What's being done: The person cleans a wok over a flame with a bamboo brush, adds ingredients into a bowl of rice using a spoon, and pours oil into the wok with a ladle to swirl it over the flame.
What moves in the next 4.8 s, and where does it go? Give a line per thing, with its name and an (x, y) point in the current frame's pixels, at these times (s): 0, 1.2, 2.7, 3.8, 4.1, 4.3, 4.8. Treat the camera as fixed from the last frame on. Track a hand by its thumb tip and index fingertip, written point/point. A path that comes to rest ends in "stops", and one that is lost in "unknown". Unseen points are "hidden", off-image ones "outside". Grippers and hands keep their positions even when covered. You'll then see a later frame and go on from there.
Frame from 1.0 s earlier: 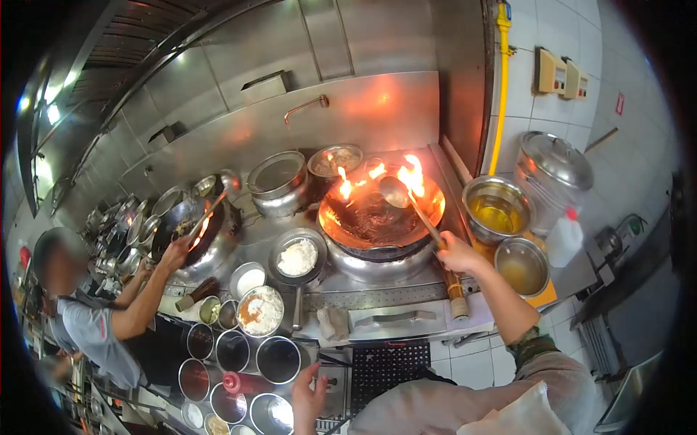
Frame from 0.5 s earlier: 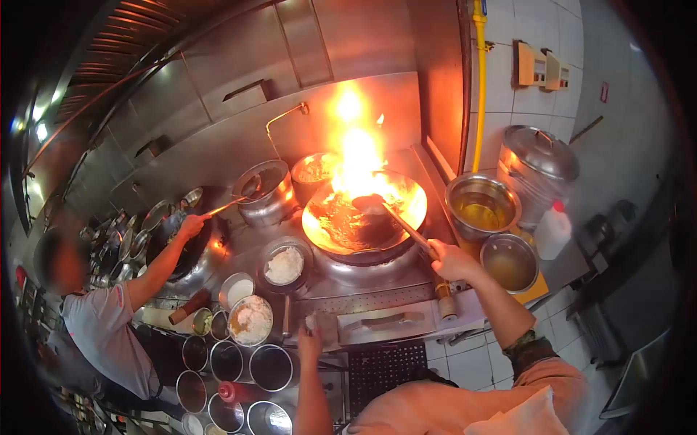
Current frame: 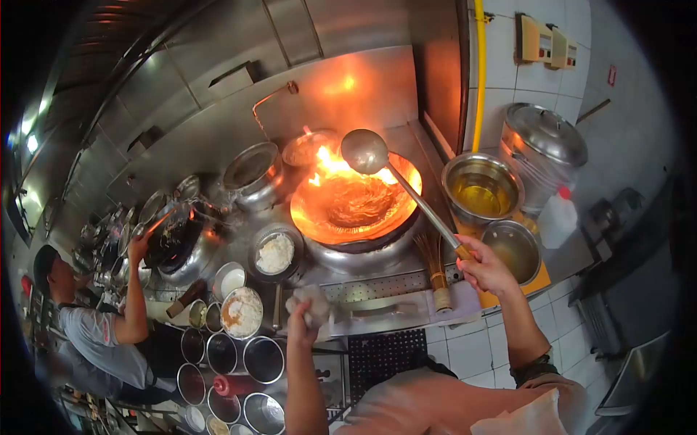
large black wok: (356, 198) (367, 199) (443, 140) (359, 199) (357, 195) stops
steel ladle with wooden grip: (403, 187) (405, 215) (455, 166) (501, 208) (497, 203) (473, 200) (382, 181)
crumpled gray cloth: (310, 306) (335, 263) (421, 131) (347, 258) (357, 253) (366, 250) (350, 270)
left hand: (308, 303)/(310, 294) (327, 244)/(337, 246) (422, 120)/(421, 124) (340, 248)/(344, 245) (349, 241)/(354, 238) (356, 237)/(364, 236) (345, 255)/(347, 255)
right hand: (461, 266)/(456, 240) (472, 304)/(467, 270) (460, 274)/(468, 248) (514, 262)/(517, 242) (517, 259)/(519, 242) (511, 254)/(506, 237) (409, 214)/(407, 201)

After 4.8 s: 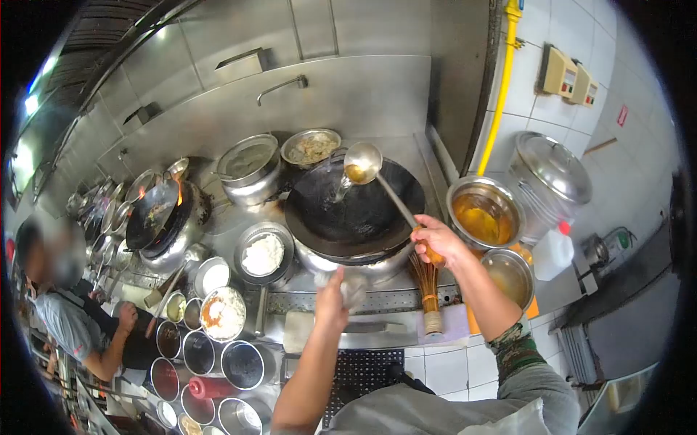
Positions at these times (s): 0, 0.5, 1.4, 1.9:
steel ladle with wooden grip: (390, 196) (423, 207) (438, 220) (393, 217)
crumpled gray cloth: (346, 287) (301, 323) (300, 329) (300, 329)
left hand: (342, 269)/(342, 268) (309, 318)/(299, 319) (380, 259)/(370, 260) (376, 339)/(369, 318)
right hand: (414, 235)/(413, 220) (465, 251)/(456, 237) (465, 287)/(466, 257) (425, 265)/(421, 243)

